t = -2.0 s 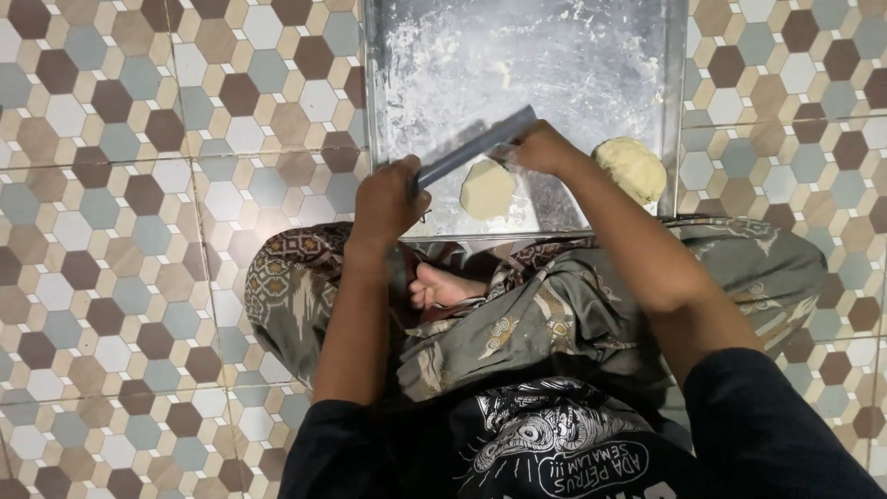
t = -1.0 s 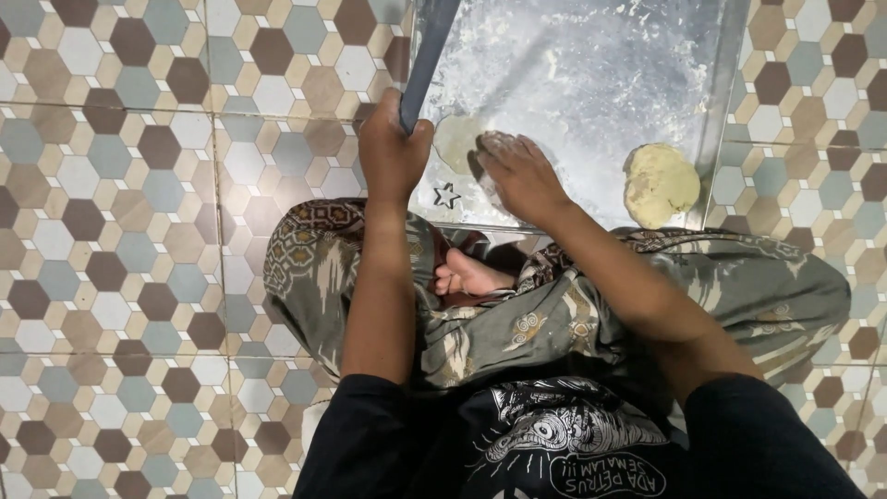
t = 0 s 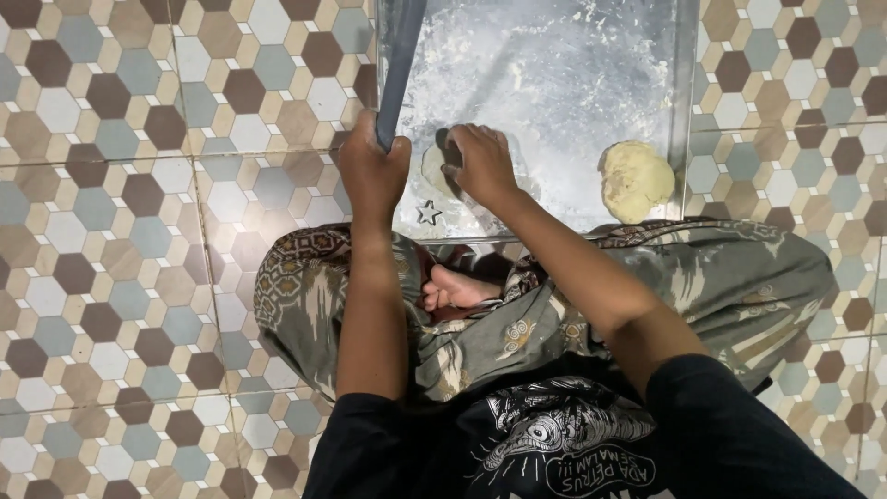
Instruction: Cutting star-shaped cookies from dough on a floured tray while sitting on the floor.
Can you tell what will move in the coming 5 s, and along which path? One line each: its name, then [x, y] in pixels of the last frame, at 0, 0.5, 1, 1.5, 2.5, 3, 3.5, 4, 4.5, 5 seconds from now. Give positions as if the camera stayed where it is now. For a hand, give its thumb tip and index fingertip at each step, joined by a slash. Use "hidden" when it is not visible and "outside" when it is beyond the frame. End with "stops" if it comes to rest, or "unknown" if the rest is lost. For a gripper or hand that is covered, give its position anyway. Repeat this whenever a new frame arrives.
gray rolling pin: [402, 58] [416, 61] [437, 64] [507, 161] [497, 118] [498, 136] [499, 161] [496, 167] [497, 149] [498, 124]
small flattened dough piece: [448, 168] [443, 190] [471, 165] [494, 153] [494, 136] [494, 134] [497, 141] stops
left hand: [391, 143]/[390, 138] [398, 145]/[393, 138] [411, 148]/[405, 140] [483, 172]/[475, 156] [467, 84]/[456, 38] [464, 124]/[448, 87] [479, 175]/[455, 136] [488, 191]/[462, 147] [466, 135]/[447, 100] [460, 80]/[441, 47]
right hand: [453, 172]/[449, 147] [456, 189]/[458, 167] [475, 162]/[477, 143] [541, 132]/[550, 98] [519, 55]/[543, 15] [521, 101]/[542, 61] [523, 156]/[545, 115] [515, 163]/[540, 125] [523, 112]/[547, 72] [523, 55]/[552, 21]

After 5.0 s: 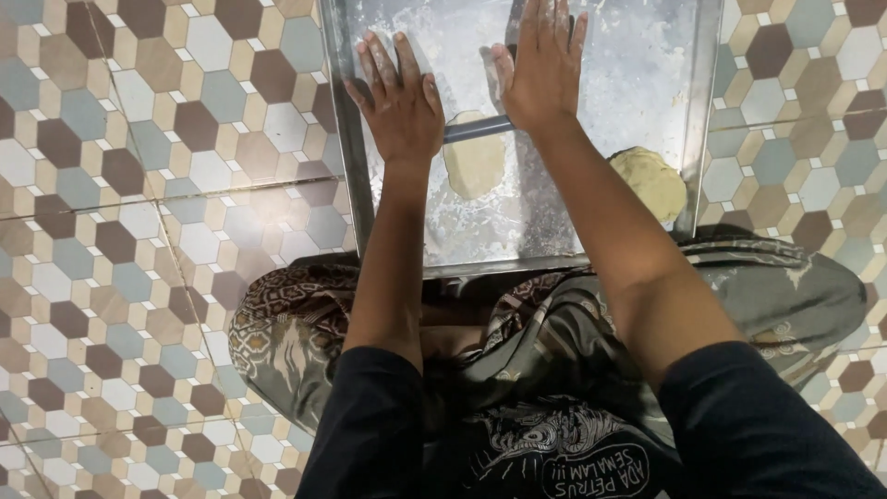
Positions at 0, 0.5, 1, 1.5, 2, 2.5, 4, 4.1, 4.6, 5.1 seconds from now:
gray rolling pin: [474, 129] [475, 127] [474, 162] [477, 185] [473, 190] [465, 178] [444, 134] [445, 130] [445, 114] [445, 115]
left hand: [427, 75]/[400, 37] [427, 74]/[393, 35] [435, 150]/[408, 113] [466, 221]/[432, 171] [465, 242]/[431, 191] [451, 197]/[418, 155] [436, 89]/[400, 54] [431, 81]/[397, 48] [426, 49]/[395, 19] [418, 58]/[383, 25]
right hand: [499, 44]/outside [499, 42]/outside [502, 124]/[535, 75] [506, 178]/[529, 129] [494, 203]/[524, 147] [495, 157]/[517, 102] [439, 62]/[453, 2] [441, 56]/outside [439, 14]/outside [449, 14]/outside

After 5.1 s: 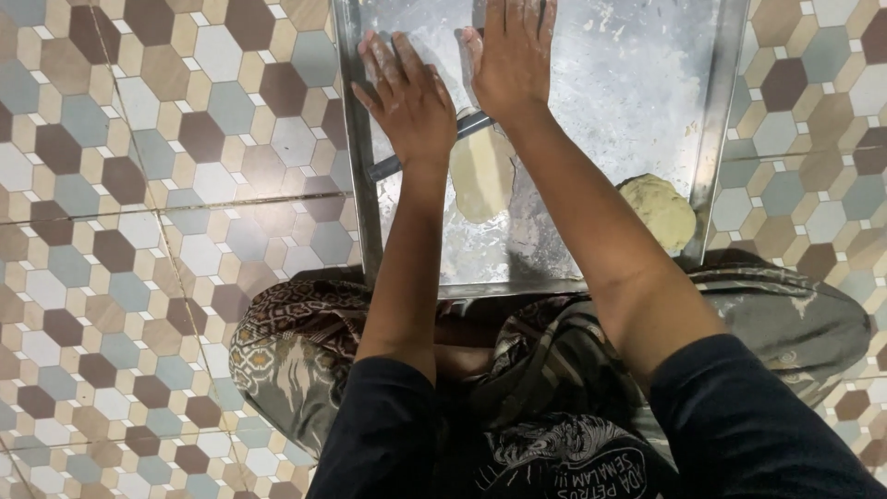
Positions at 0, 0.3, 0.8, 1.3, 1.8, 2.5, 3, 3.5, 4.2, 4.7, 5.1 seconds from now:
gray rolling pin: [459, 130] [458, 148] [478, 185] [476, 208] [484, 196] [484, 219] [488, 218] [494, 220] [492, 224] [481, 227] [467, 212]
small flattened dough piece: [481, 166] [475, 168] [476, 176] [475, 179] [473, 184] [462, 189] [461, 184] [462, 189] [461, 194] [450, 199] [450, 189]
left hand: [432, 71]/[397, 37] [428, 110]/[390, 81] [485, 189]/[449, 153] [519, 242]/[474, 190] [512, 256]/[474, 202] [449, 254]/[420, 208] [461, 254]/[454, 253] [468, 260]/[464, 253] [460, 269]/[450, 262] [475, 261]/[469, 267] [463, 259]/[452, 258]
right hand: [467, 29]/outside [482, 66]/[518, 17] [511, 150]/[538, 101] [518, 173]/[539, 121] [482, 141]/[523, 92] [489, 156]/[513, 103] [495, 166]/[518, 116] [506, 181]/[542, 132] [501, 181]/[533, 129] [481, 177]/[482, 122] [452, 154]/[460, 98]

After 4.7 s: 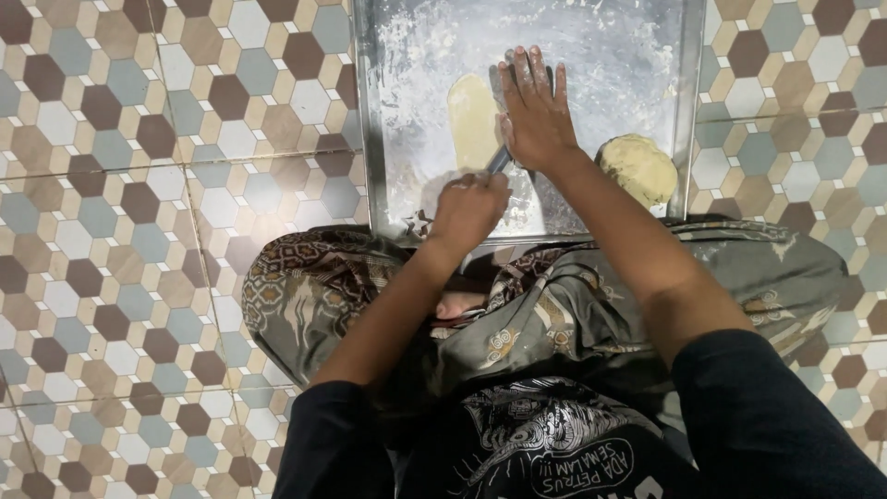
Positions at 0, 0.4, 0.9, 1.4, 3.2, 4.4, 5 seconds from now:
gray rolling pin: [502, 158] [489, 148] [480, 136] [480, 126] [447, 106] [464, 75] [496, 138]
left hand: [496, 186]/[490, 193] [483, 193]/[473, 193] [460, 163]/[446, 161] [473, 137]/[456, 142] [480, 113]/[437, 77] [447, 115]/[429, 93] [471, 159]/[460, 142]
right hand: [502, 117]/[505, 64] [477, 96]/[488, 44] [453, 70]/[477, 18] [455, 58]/[478, 7] [468, 31]/outside unknown

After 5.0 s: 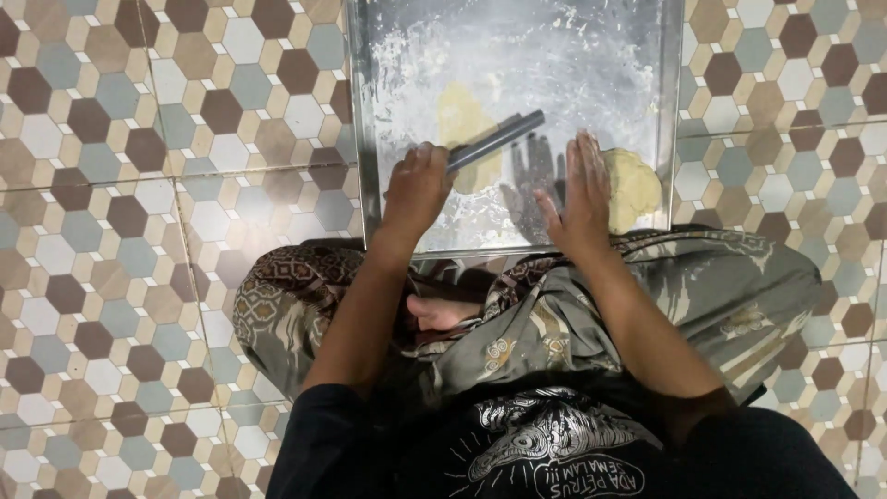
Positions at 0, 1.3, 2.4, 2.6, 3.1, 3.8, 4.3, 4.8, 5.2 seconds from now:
gray rolling pin: [474, 151] [471, 170] [479, 194] [474, 189] [462, 171] [472, 171] [479, 152] [481, 147] [488, 145]
small flattened dough piece: [468, 136] [454, 141] [461, 146] [461, 146] [461, 146] [458, 138] [454, 130] stops
left hand: [450, 172]/[438, 156] [446, 160]/[427, 122] [465, 220]/[450, 176] [433, 219]/[428, 192] [424, 156]/[423, 122] [472, 120]/[461, 76] [494, 101]/[489, 55] [522, 95]/[505, 51] [537, 97]/[515, 51]
right hand: [537, 188]/[570, 139] [482, 135]/[496, 91] [491, 190]/[513, 147] [501, 204]/[507, 162] [503, 210]/[512, 192] [476, 199]/[502, 157] [480, 189]/[510, 150] [486, 188]/[518, 151] [489, 189]/[520, 153]

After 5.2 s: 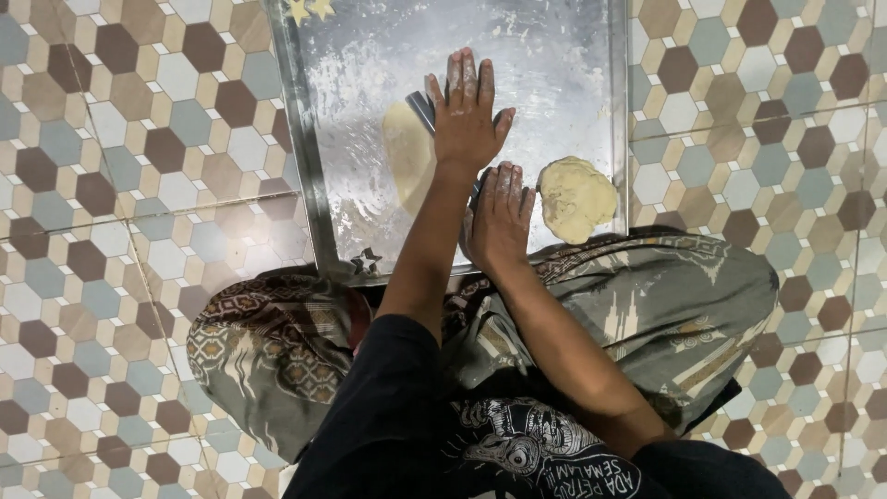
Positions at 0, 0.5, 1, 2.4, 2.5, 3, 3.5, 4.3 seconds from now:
gray rolling pin: [462, 165] [449, 170] [426, 191] [414, 209] [423, 211] [426, 217] [407, 216] [402, 220]
left hand: [510, 108]/[482, 61] [491, 123]/[470, 76] [428, 163]/[424, 117] [406, 198]/[388, 155] [414, 188]/[398, 144] [410, 193]/[409, 147] [374, 233]/[383, 179] [357, 202]/[362, 189]
right hand: [465, 212]/[495, 172] [460, 210]/[492, 169] [440, 232]/[467, 182] [417, 286]/[429, 226] [426, 267]/[447, 213] [434, 255]/[455, 203] [415, 288]/[425, 232] [446, 259]/[449, 241]

